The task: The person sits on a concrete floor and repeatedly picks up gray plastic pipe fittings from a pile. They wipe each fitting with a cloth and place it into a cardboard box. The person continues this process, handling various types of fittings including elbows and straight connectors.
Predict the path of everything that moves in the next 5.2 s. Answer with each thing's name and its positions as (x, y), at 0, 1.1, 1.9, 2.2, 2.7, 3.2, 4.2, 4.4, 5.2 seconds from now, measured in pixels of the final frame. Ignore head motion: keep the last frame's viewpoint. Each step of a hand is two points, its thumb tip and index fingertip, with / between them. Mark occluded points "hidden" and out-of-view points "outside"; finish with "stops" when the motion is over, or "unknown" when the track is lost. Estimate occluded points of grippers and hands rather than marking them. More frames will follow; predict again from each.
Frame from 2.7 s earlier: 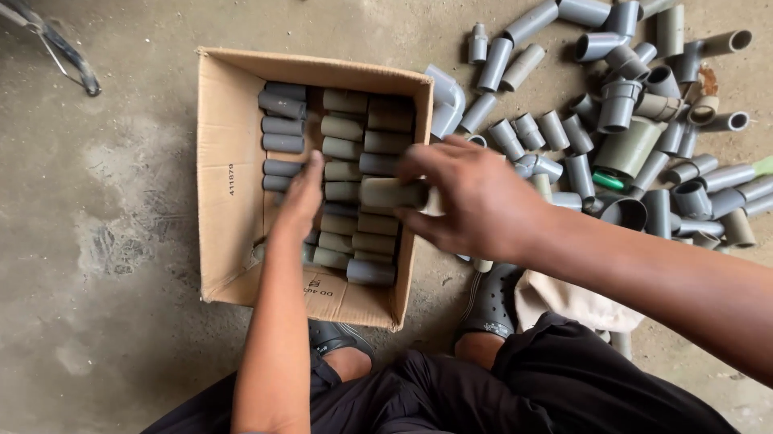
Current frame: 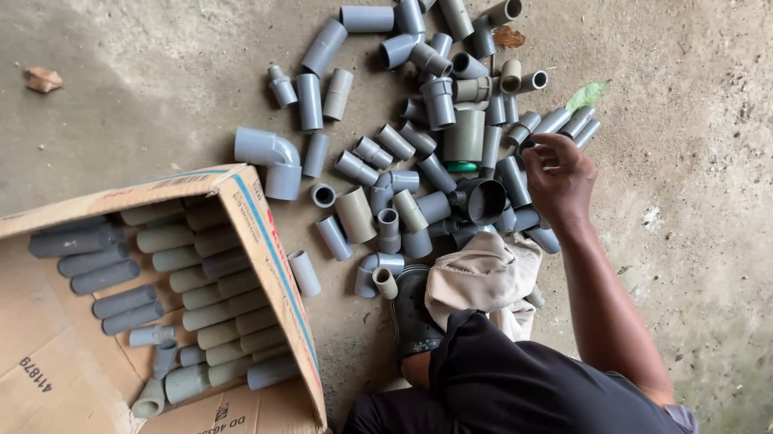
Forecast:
pale green pipe coupling: (455, 17) (455, 17) (386, 147) (365, 186) (365, 200) (414, 212) (207, 287) (226, 284) hidden
khaki pipe coupling: (511, 76) (511, 76) (511, 76) (510, 73) (508, 68) (461, 199) (260, 239) (281, 238) (331, 313)
dark gray pipe coupling: (481, 39) (481, 39) (481, 39) (478, 36) (552, 79) (525, 169) (568, 134) (528, 157) (454, 280)
olive pipe coupling: hidden hidden hidden hidden hidden hidden (559, 92) (512, 119) (305, 316)
right hand: (528, 152)/(533, 137) (508, 42)/(502, 32) (447, 91)/(451, 82) (482, 55)/(491, 53) (527, 79)/(538, 74) (487, 186)/(482, 174) (538, 113)/(537, 101) (497, 139)/(501, 137) (423, 298)/(398, 254)

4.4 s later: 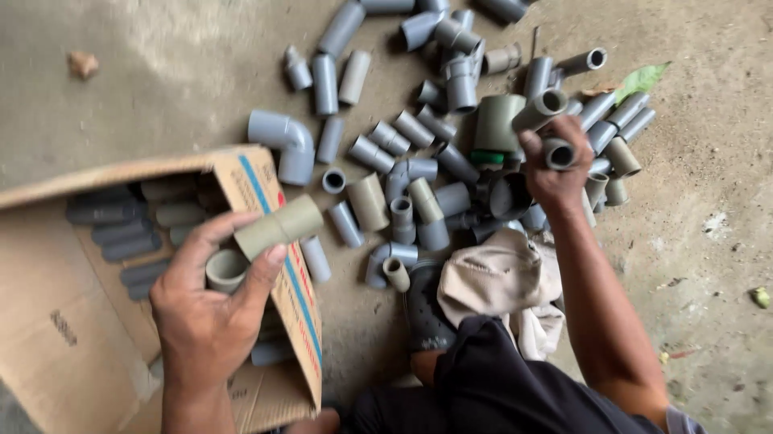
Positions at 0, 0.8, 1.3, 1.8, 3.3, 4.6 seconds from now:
pale green pipe coupling: (226, 270) hidden hidden hidden (219, 239) (418, 262)
khaki pipe coupling: (279, 228) (292, 328) (168, 208) (173, 211) hidden (428, 209)
dark gray pipe coupling: (558, 153) (455, 283) (462, 268) (473, 251) (741, 159) (452, 198)
olive pipe coupling: (540, 110) (309, 293) (140, 191) (160, 185) hidden (161, 208)
left hand: (274, 247)/(251, 220) (280, 315)/(276, 282) (135, 206)/(122, 197) (162, 201)/(129, 184) (207, 209)/(207, 163) (435, 194)/(438, 218)
right hand: (523, 132)/(529, 130) (422, 300)/(398, 251) (416, 276)/(405, 238) (427, 254)/(422, 224) (732, 147)/(734, 139) (454, 203)/(450, 190)

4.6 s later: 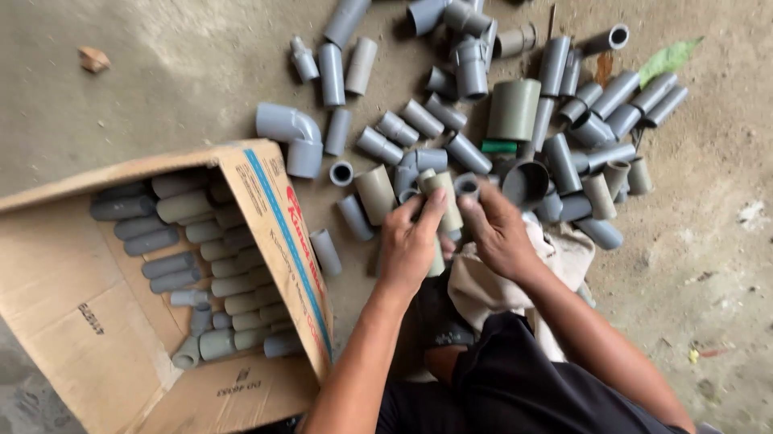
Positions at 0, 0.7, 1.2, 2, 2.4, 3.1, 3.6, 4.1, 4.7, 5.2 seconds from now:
pale green pipe coupling: (431, 256) hidden hidden (200, 272) (216, 266) stops
khaki pipe coupling: (442, 201) (127, 274) (191, 226) stops
dark gray pipe coupling: (467, 189) (455, 199) (147, 264) (203, 246) stops
blue-gray pipe coupling: (355, 218) (355, 218) (355, 218) (355, 218) (355, 218) (355, 218) (347, 208) (324, 255) (231, 285) (226, 286)
gray stepped pipe reducer: (412, 211) (412, 211) (412, 211) (412, 211) (412, 211) (412, 211) (408, 212) (440, 194) (450, 193) (441, 203)
left hand: (449, 187)/(452, 210) (120, 265)/(84, 258) (179, 257)/(182, 244) (167, 270)/(175, 252) (195, 262)/(202, 251) (240, 203)/(211, 179) (365, 234)/(334, 196) (337, 280)/(290, 235) (215, 293)/(205, 285) (206, 294)/(183, 280)
right hand: (469, 194)/(465, 181) (460, 210)/(445, 187) (153, 306)/(117, 264) (135, 251)/(124, 233) unknown

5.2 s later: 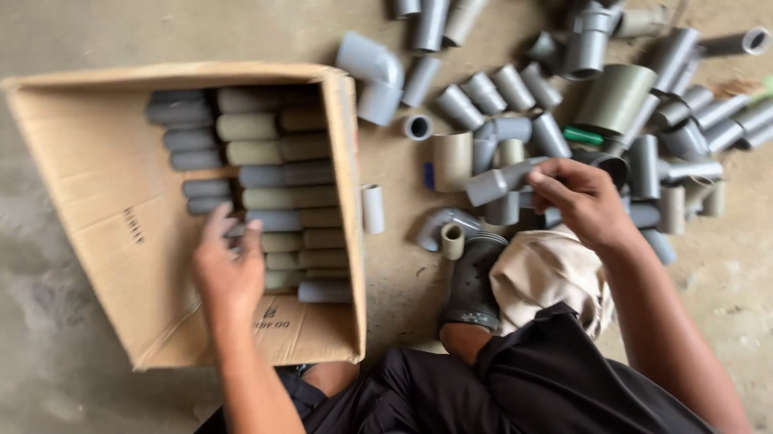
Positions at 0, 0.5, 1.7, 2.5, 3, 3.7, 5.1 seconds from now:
gray stepped pipe reducer: (507, 181) (484, 231) (462, 208) stops
pale green pipe coupling: (511, 153) (511, 153) (454, 221) (470, 225) (486, 223) (237, 246) hidden
pair of olive-brown couplings: (682, 203) (682, 203) (682, 203) (704, 201) (697, 201) (444, 217) (244, 281)
left hand: (251, 225)/(228, 206) (482, 241)/(479, 208) (490, 208)/(482, 207) (506, 209)/(503, 210) (520, 199)/(515, 192) (238, 266)/(238, 229) (180, 243)/(231, 251)
right hand: (531, 176)/(531, 183) (504, 225)/(502, 223) (701, 216)/(720, 195) (688, 208)/(739, 191) (684, 210)/(712, 179) (432, 257)/(413, 176) (224, 286)/(225, 256)

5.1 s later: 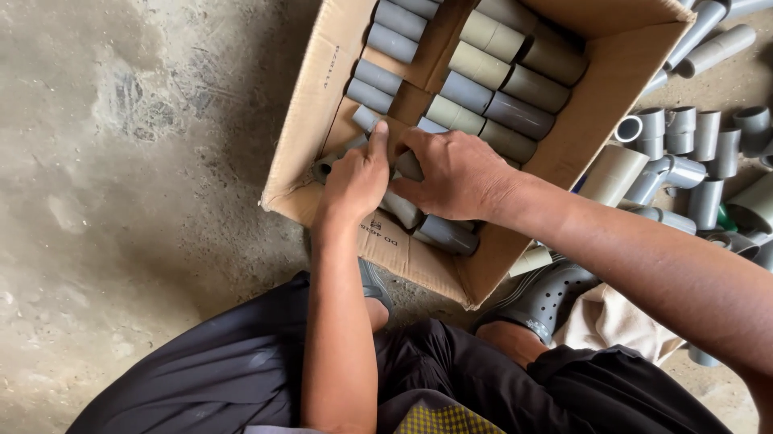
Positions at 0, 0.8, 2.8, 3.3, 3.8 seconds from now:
short olive pipe coupling: hidden hidden outside (743, 301) (743, 301)
left hand: (380, 121)/(382, 156) (378, 196)/(377, 186) unknown
right hand: (394, 184)/(401, 158) (424, 189)/(406, 162) (748, 333)/(768, 339) outside outside

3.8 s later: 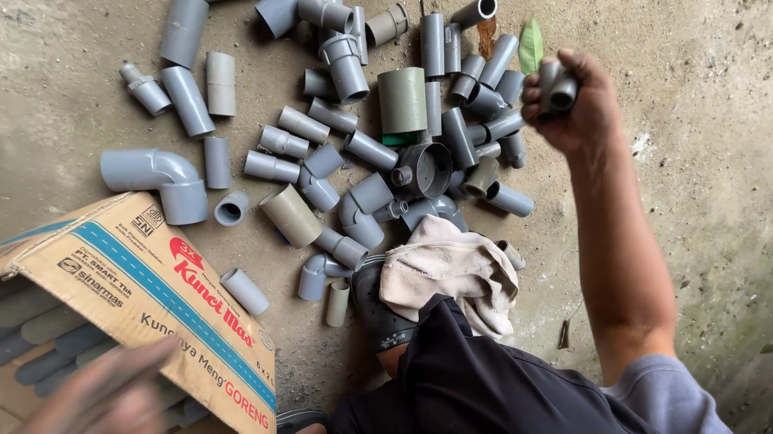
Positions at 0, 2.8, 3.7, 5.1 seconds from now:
pair of slim gray pipe connectors: (557, 87) (19, 382) outside hidden
right hand: (558, 60)/(544, 66) (397, 123)/(375, 109) (176, 344)/(149, 314) (397, 199)/(365, 192)

